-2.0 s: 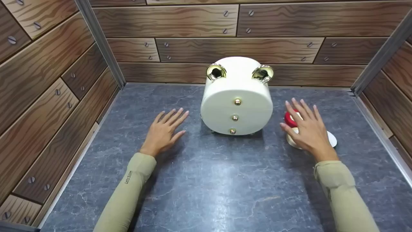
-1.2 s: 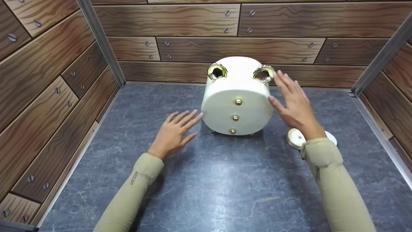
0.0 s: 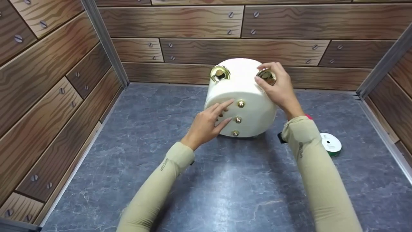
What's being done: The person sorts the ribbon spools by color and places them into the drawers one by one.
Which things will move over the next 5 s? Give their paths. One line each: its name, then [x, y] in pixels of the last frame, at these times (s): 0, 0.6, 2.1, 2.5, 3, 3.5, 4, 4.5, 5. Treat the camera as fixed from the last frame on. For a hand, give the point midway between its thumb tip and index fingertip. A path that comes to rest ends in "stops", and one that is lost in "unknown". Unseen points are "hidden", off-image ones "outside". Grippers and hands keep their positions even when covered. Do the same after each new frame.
cream arched top drawer with gold knob: [241, 102] [241, 102] [244, 102] [244, 103] [245, 104] [244, 105] [243, 107] [243, 110] [241, 114]
left hand: [238, 113] [245, 111] [249, 107] [249, 107] [250, 108] [249, 111] [248, 114] [247, 118] [246, 123]

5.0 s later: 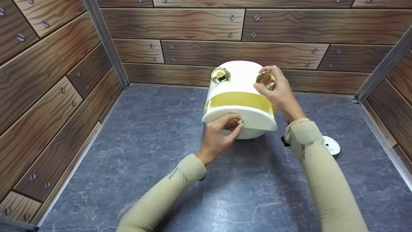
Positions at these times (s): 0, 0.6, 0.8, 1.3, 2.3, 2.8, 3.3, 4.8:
red ribbon spool: [307, 121] [307, 121] [307, 121] [307, 121] [307, 121] [307, 121] [307, 121] [298, 122]
left hand: [246, 125] [246, 130] [246, 132] [247, 134] stops
right hand: [262, 83] [262, 83] [261, 83] [261, 82] [261, 81] [288, 81] [303, 108] [303, 126]

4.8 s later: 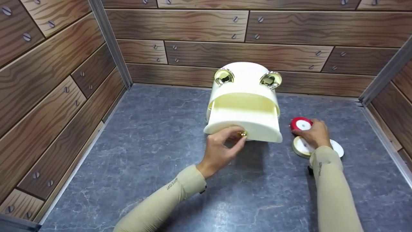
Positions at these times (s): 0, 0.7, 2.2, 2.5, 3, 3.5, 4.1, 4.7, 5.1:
red ribbon spool: [302, 125] [299, 117] [291, 104] [280, 105] [259, 106] [250, 108] [248, 112] stops
right hand: [306, 128] [301, 119] [294, 106] [283, 108] [265, 109] [258, 111] [255, 115] [253, 118] [252, 118]

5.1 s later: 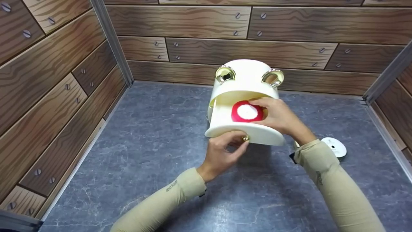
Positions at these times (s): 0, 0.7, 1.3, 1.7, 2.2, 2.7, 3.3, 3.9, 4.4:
cream arched top drawer with gold knob: [246, 128] [246, 128] [246, 129] [246, 129] [246, 128] [246, 123] [246, 116] [248, 111] [248, 108]
right hand: [253, 117] [253, 116] [258, 114] [269, 97] [274, 80] [272, 85] stops

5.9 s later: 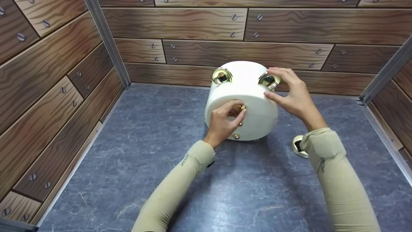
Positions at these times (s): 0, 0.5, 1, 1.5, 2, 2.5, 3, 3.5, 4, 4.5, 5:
cream rectangular middle drawer with gold knob: [241, 124] [241, 124] [241, 124] [241, 124] [240, 124] [241, 124] [241, 124] [241, 126] [241, 129] [241, 132] [242, 136]
left hand: [249, 111] [249, 111] [248, 114] [243, 125] [246, 129] [247, 128] [247, 129] [246, 131] [245, 136] [246, 142] [246, 148]

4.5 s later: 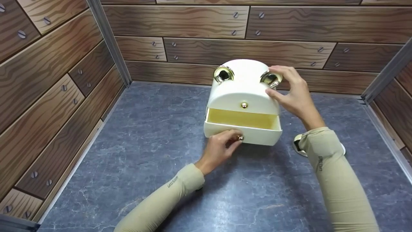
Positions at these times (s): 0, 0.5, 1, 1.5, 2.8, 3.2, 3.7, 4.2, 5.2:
cream rectangular middle drawer with gold knob: [243, 131] [243, 135] [243, 139] stops
left hand: [247, 141] [247, 146] [247, 153] [248, 155] stops
right hand: [272, 84] [272, 85] [271, 85] [272, 85] [272, 84] [272, 84] [277, 86] [309, 115] [305, 147]

